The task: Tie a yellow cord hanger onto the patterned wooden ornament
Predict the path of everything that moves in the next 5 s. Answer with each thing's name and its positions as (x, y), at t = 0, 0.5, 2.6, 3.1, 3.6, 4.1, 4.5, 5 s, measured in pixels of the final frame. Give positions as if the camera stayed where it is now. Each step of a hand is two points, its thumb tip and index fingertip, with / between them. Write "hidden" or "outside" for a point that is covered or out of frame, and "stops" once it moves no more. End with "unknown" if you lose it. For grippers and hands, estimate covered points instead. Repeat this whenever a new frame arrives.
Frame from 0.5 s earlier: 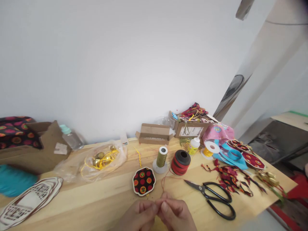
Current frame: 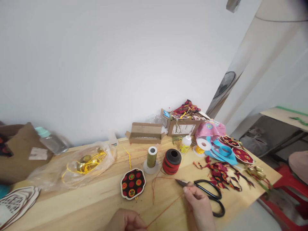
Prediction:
black scissors: (205, 193) (199, 178) (195, 180) stops
olive green thread spool: (152, 160) (152, 160) (152, 160) (152, 160) (146, 135) (87, 79) (167, 130) (151, 149)
red and black thread spool: (171, 162) (171, 162) (171, 162) (179, 160) stops
red thread strand: (165, 209) (171, 194) (168, 181) stops
right hand: (185, 187)/(187, 198) (190, 178)/(190, 183) (181, 178)/(192, 156) (173, 164)/(176, 152) (131, 140)/(135, 136) unknown

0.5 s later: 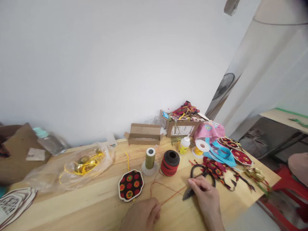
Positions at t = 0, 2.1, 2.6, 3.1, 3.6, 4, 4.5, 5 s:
olive green thread spool: (150, 161) (150, 161) (150, 161) (144, 136) (82, 82) (165, 131) (150, 150) (145, 153)
red and black thread spool: (170, 163) (170, 163) (177, 161) stops
red thread strand: (169, 196) (167, 183) stops
right hand: (188, 180)/(188, 185) (179, 180)/(190, 158) (170, 166)/(174, 153) (128, 142)/(133, 137) unknown

